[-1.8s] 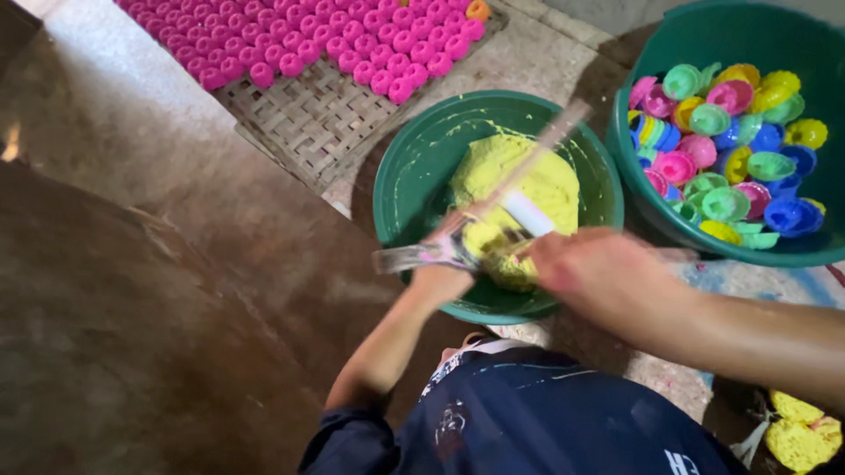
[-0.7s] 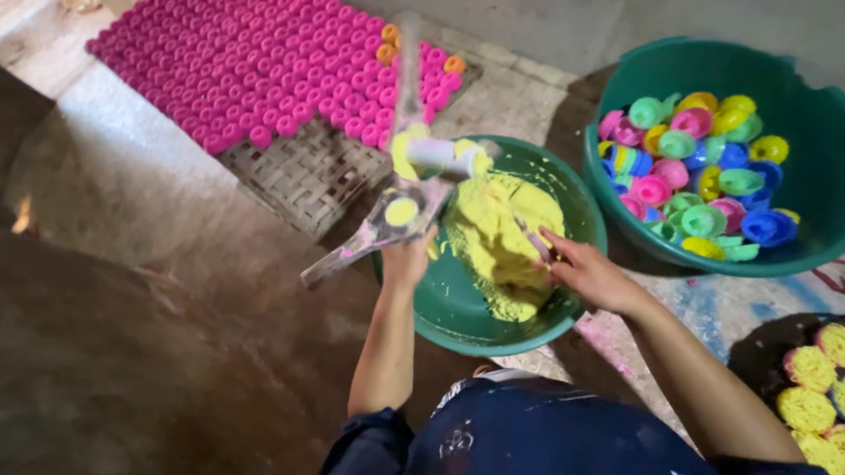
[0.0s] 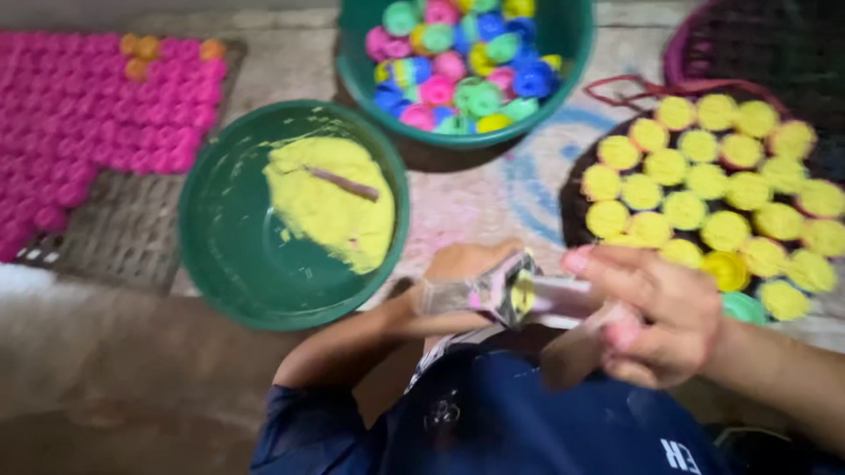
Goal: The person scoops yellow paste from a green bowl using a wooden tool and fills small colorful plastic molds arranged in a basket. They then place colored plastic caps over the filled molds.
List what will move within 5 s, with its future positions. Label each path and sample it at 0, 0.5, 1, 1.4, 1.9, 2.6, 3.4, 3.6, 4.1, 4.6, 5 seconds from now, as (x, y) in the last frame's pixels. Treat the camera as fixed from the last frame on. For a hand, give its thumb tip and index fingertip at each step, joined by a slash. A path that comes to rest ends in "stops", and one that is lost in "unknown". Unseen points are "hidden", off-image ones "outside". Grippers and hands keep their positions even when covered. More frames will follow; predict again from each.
wooden dough press with brass barrel: (528, 296) (715, 334) outside outside (743, 225) (814, 192) (749, 204) (720, 198) (704, 192) (705, 184) (707, 184)
round woven tray of filled molds: (706, 205) (706, 205) (720, 215) (710, 220) (771, 159) stops
left hand: (527, 315)/(517, 275) (682, 378)/(703, 339) (594, 243)/(579, 213) (586, 204)/(589, 172) (666, 109)/(739, 92) (635, 243)/(639, 243) (645, 124)/(669, 107) (618, 123)/(638, 117) (614, 114)/(634, 114) (622, 105)/(641, 108) (623, 99)/(641, 104)
right hand: (609, 346)/(610, 319) outside/(719, 347) outside outside (817, 269)/(724, 301) outside/(787, 243) (807, 229)/(752, 267) (781, 221)/(734, 266) (752, 224)/(726, 261) (752, 213)/(736, 257) (753, 209)/(748, 259)

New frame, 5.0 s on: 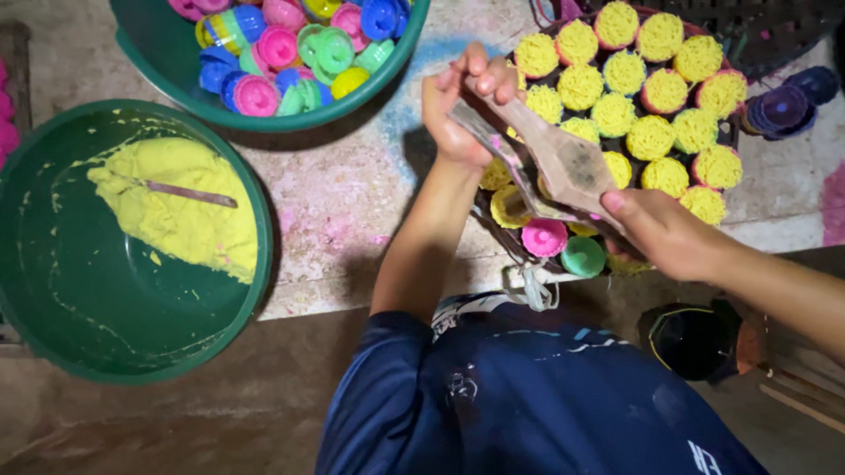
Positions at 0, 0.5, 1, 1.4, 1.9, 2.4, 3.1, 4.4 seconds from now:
wooden dough press with brass barrel: (561, 169) (582, 162) (605, 172) (596, 186) (573, 183) (576, 178) (599, 162) outside
left hand: (449, 71)/(472, 74) (497, 148)/(512, 138) (512, 139)/(539, 97) (470, 105)/(500, 125) (460, 102)/(485, 126) (469, 97)/(491, 119) (484, 82)/(509, 104) outside
right hand: (612, 191)/(615, 238) (637, 204)/(616, 225) (672, 208)/(634, 245) (646, 203)/(659, 252) (618, 202)/(630, 234) (624, 195)/(629, 221) (654, 180)/(659, 214) outside

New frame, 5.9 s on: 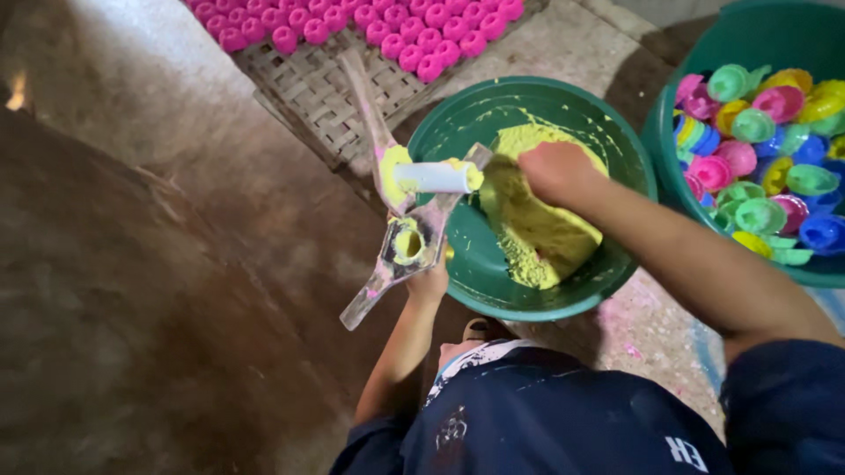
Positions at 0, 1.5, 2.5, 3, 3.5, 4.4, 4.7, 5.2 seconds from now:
wooden dough press with brass barrel: (409, 218) (502, 252) (498, 230) (459, 171) (468, 164) (681, 318) outside outside
flat wooden spatula: hidden hidden hidden (511, 254) (518, 242) (528, 210) stops
left hand: (444, 236)/(423, 214) (519, 277)/(528, 230) (505, 255)/(497, 197) (488, 177)/(465, 139) (482, 187)/(470, 155) (610, 360)/(638, 331) outside/(692, 459) outside
right hand: (540, 184)/(536, 181) (568, 300)/(555, 288) (587, 289)/(580, 282) (551, 291)/(537, 250) (551, 277)/(539, 242) outside/(712, 214) outside outside

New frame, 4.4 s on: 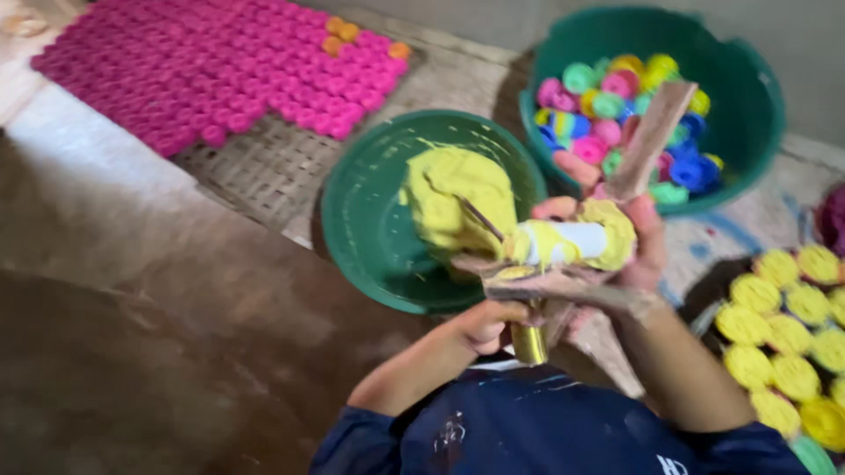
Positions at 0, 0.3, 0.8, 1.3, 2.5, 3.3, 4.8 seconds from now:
wooden dough press with brass barrel: (568, 257) (641, 403) outside outside outside outside outside
round woven tray of filled molds: (786, 346) (786, 346) (786, 346) outside outside stops
left hand: (535, 314)/(555, 287) (624, 430)/(628, 384) outside (710, 382)/(700, 349) outside (835, 267)/outside (818, 391)/(826, 395)
right hand: (656, 199)/(558, 171) outside/(764, 429) outside outside outside outside outside

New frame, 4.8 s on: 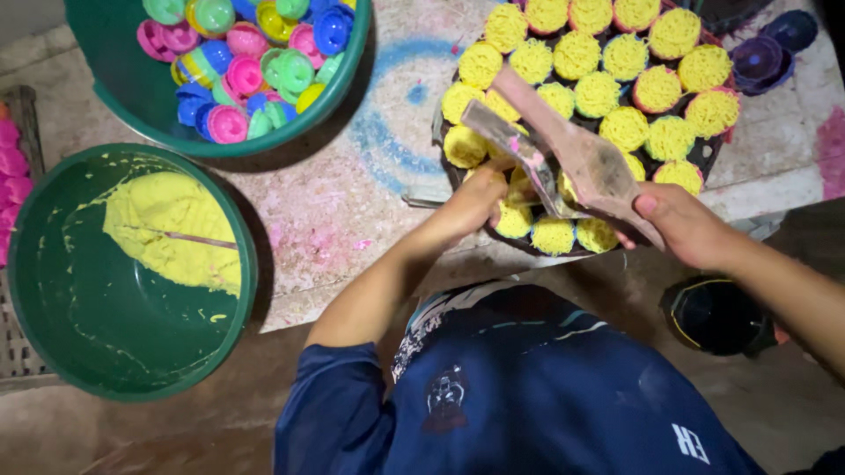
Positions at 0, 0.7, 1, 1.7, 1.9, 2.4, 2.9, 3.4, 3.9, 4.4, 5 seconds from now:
wooden dough press with brass barrel: (581, 165) (580, 160) (560, 147) (559, 143) (547, 135) (557, 136) (580, 122) (666, 49) outside outside outside
stack of blue, green and yellow molds: (202, 65) (202, 65) (202, 65) (202, 65) (202, 65) (202, 65) (202, 65) (202, 65) (202, 65) (202, 65) (253, 66)
left hand: (509, 179)/(524, 167) (469, 63)/(491, 64) (454, 65)/(469, 82) (462, 66)/(470, 84) (453, 56)/(461, 78) (466, 51)/(470, 74) (481, 100)/(517, 125) (504, 224)/(509, 167) (381, 316)/(357, 285) (186, 307)/(154, 277) (172, 104)/(146, 46)
right hand: (643, 199)/(615, 226) (630, 161)/(617, 216) (602, 158)/(620, 208) (595, 155)/(606, 176) (583, 156)/(593, 172) (594, 152)/(602, 169) (632, 156)/(638, 183) (706, 111)/(685, 143) outside (239, 83)/(214, 46) (70, 68)/(61, 20)

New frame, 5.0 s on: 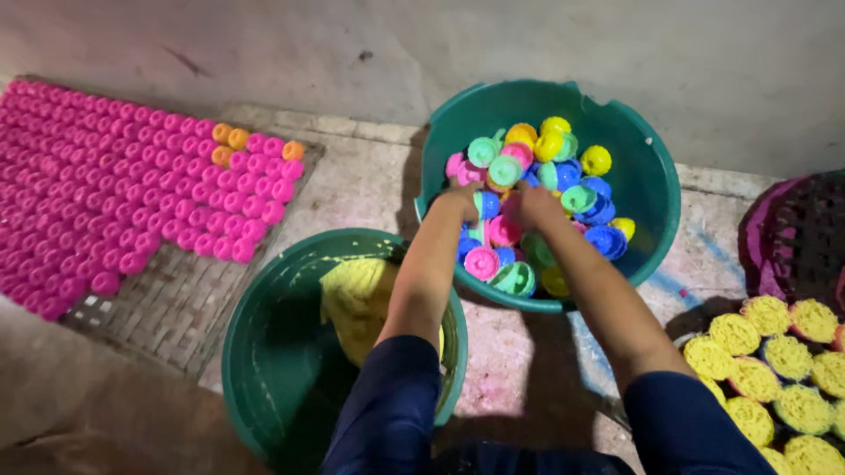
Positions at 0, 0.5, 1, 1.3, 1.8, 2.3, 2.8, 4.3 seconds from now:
stack of blue, green and yellow molds: (481, 206) (483, 220) (495, 181) (584, 326) (567, 450) (550, 438) (577, 451) (664, 464)
yellow plastic mold: hidden hidden (591, 182) (747, 311) (825, 389) (777, 377) (803, 380) (803, 380)
pink plastic mold: hidden hidden (589, 207) (739, 341) outside (814, 379) (834, 447) outside
left hand: (475, 225)/(483, 184) (496, 232)/(486, 191) (514, 162)/(532, 162) (651, 359)/(699, 313) outside/(716, 462) outside/(695, 439) outside/(740, 445) (796, 471)/outside
right hand: (490, 197)/(504, 171) (488, 216)/(490, 186) (598, 185)/(588, 176) (752, 330)/(764, 305) outside (827, 374)/(818, 368) (803, 461)/(800, 427) outside

